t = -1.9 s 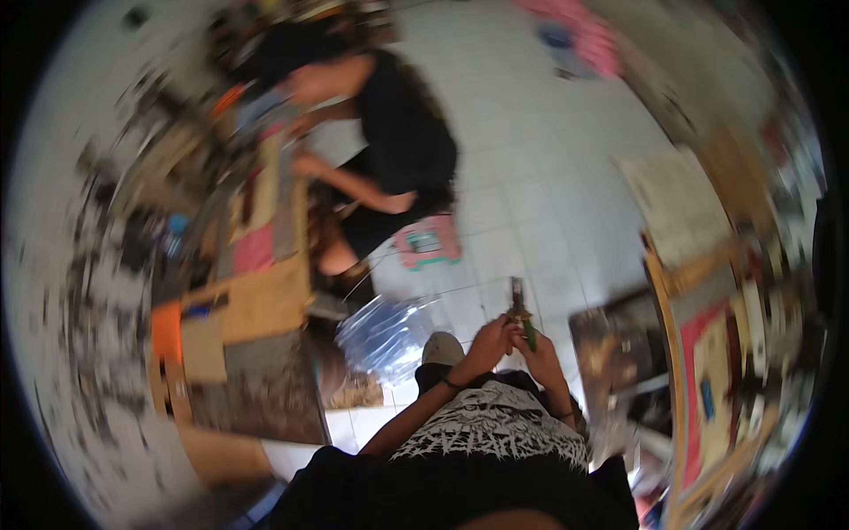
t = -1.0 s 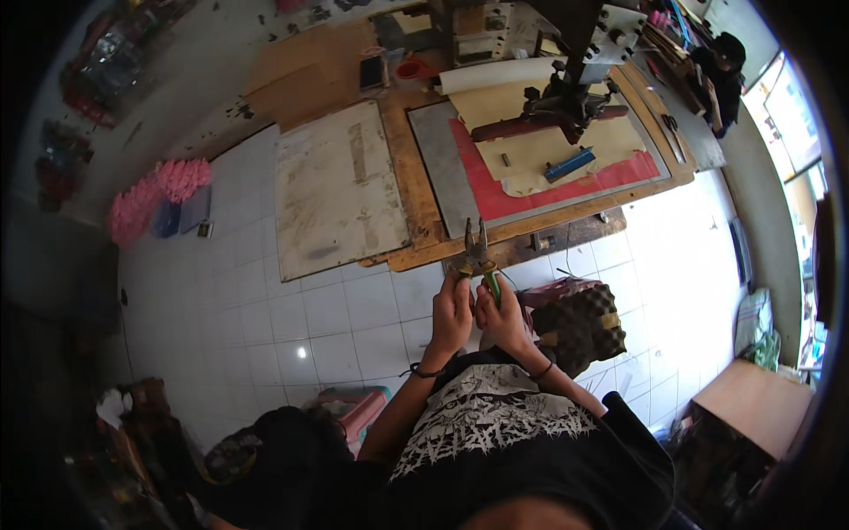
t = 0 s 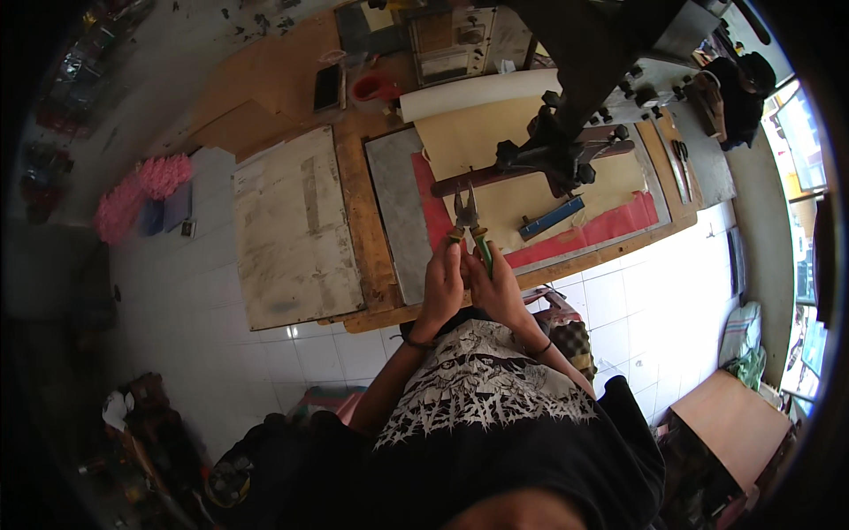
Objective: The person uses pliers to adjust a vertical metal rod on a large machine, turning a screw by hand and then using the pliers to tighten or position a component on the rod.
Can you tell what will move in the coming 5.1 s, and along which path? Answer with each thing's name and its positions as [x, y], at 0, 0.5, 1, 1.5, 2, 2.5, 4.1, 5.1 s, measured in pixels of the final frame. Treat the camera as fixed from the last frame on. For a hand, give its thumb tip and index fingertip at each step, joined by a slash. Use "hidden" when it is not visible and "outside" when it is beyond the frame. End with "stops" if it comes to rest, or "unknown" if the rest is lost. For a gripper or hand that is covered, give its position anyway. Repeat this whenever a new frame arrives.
green-handled pliers: [468, 229] [461, 224] [458, 206] [465, 168] [465, 153] [465, 156] [485, 163] [449, 169]
left hand: [451, 245]/[466, 245] [439, 239]/[456, 232] [443, 218]/[460, 224] [437, 158]/[448, 175] [447, 119]/[470, 117] [460, 131]/[497, 132] [474, 158]/[488, 167] [452, 208]/[463, 193]
right hand: [469, 257]/[473, 259] [461, 263]/[462, 251] [461, 243]/[469, 225] [463, 156]/[472, 145] [475, 126]/[471, 129] [481, 130]/[479, 134] [510, 231]/[502, 230] [428, 158]/[426, 184]

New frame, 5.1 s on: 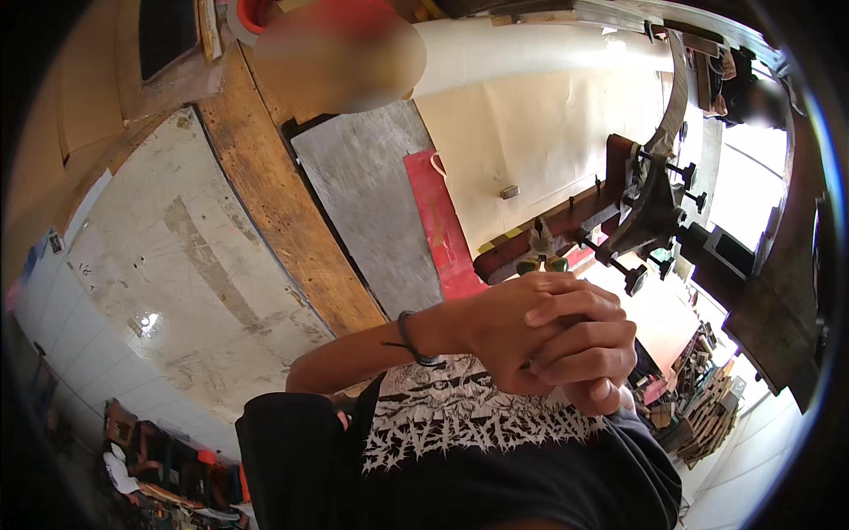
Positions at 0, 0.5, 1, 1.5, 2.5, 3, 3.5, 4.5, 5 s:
green-handled pliers: [541, 261] [540, 254] [520, 246] [544, 255] [548, 254] [542, 243] [529, 249] [516, 252] [514, 251]
left hand: [569, 382]/[597, 377] [500, 355]/[536, 347] [491, 315]/[503, 318] [520, 310]/[525, 284] [589, 310]/[513, 256] [552, 306]/[518, 313] [541, 279]/[499, 291] [480, 295]/[486, 296] [486, 292]/[486, 292]
right hand: [596, 384]/[550, 370] [549, 358]/[497, 345] [446, 367]/[465, 340] [511, 325]/[525, 322] [545, 351]/[562, 307] [526, 299]/[529, 295] [558, 273]/[566, 281] [558, 284]/[557, 277] [556, 275]/[559, 283]

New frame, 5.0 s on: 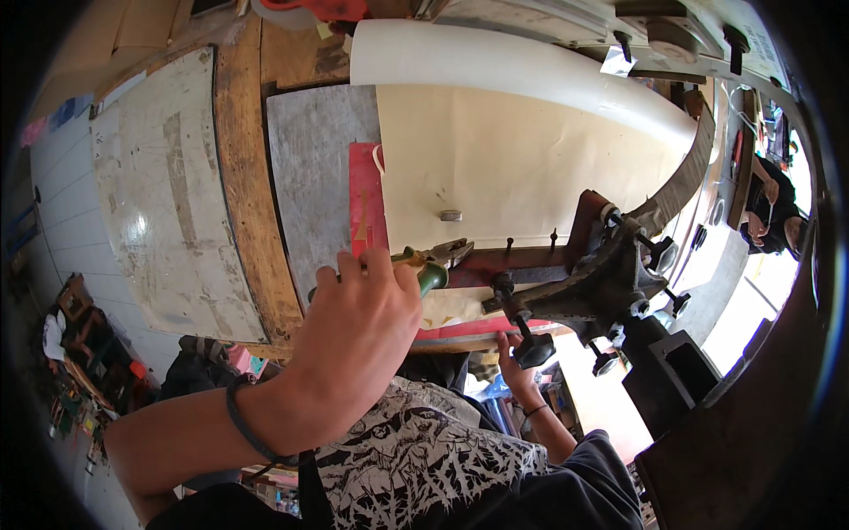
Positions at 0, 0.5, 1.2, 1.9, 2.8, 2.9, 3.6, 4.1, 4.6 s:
green-handled pliers: [419, 269] [421, 266] [426, 267] [414, 262] [402, 247] stops
left hand: [374, 298]/[370, 296] [363, 289]/[369, 291] [377, 311]/[367, 281] [365, 284]/[363, 266] [344, 257]/[390, 222] [345, 257]/[391, 221] [340, 259]/[363, 239] [353, 262]/[382, 242] [349, 261]/[373, 247]

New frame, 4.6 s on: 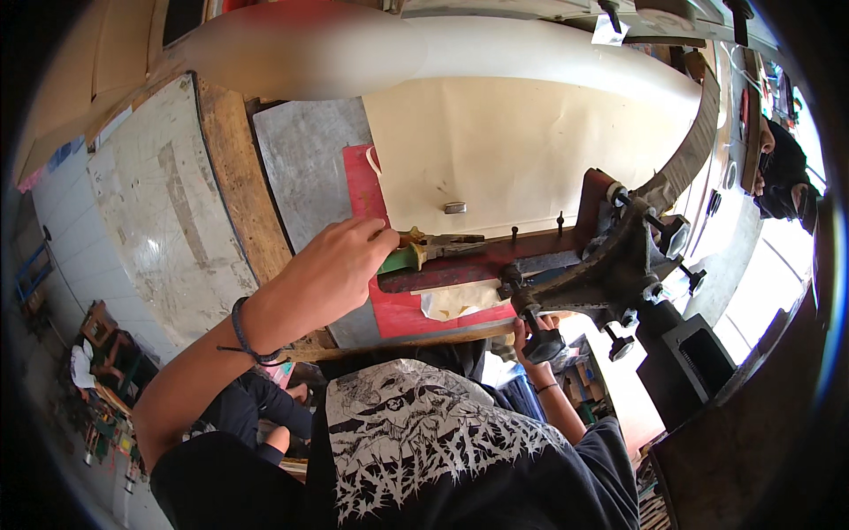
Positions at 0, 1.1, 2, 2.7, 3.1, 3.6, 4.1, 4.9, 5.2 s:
green-handled pliers: [411, 249] [413, 253] [411, 245] [434, 257] [432, 261] [444, 249] [441, 253] [423, 243] [417, 243]
left hand: [357, 265]/[380, 247] [363, 271]/[395, 236] [361, 261]/[396, 223] [439, 298]/[420, 284] [438, 291]/[403, 276] [441, 283]/[407, 264] [438, 281]/[407, 261] [418, 268]/[400, 241] [413, 267]/[406, 235]

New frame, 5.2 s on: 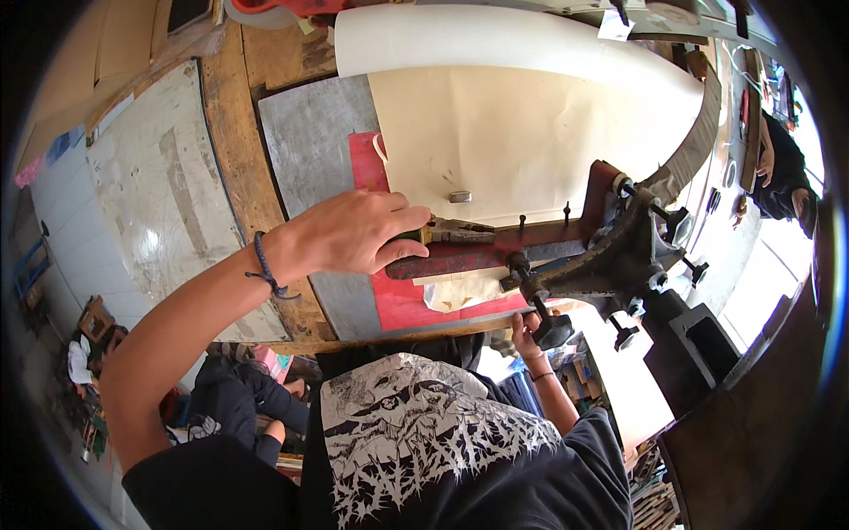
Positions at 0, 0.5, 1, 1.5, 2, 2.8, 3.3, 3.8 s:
green-handled pliers: [424, 231] [416, 228] [419, 233] [374, 237] [395, 239] [393, 234] [399, 241] [416, 235]
left hand: [420, 255]/[413, 223] [423, 252]/[398, 224] [420, 264]/[389, 230] [371, 263]/[348, 240] [396, 274]/[368, 241] [389, 262]/[367, 233] [391, 272]/[364, 248] [411, 262]/[388, 235]

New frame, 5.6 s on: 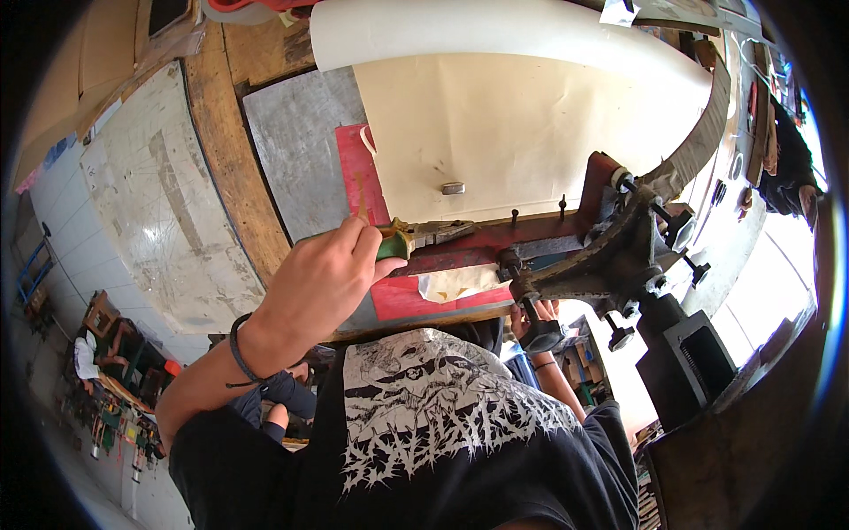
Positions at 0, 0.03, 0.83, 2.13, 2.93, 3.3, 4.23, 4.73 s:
left hand: [390, 270]/[362, 250] [391, 269]/[362, 248] [390, 264]/[360, 241] [389, 264]/[368, 234] [389, 263]/[371, 230] [391, 266]/[371, 232] [408, 267]/[372, 217] [409, 262]/[373, 213]

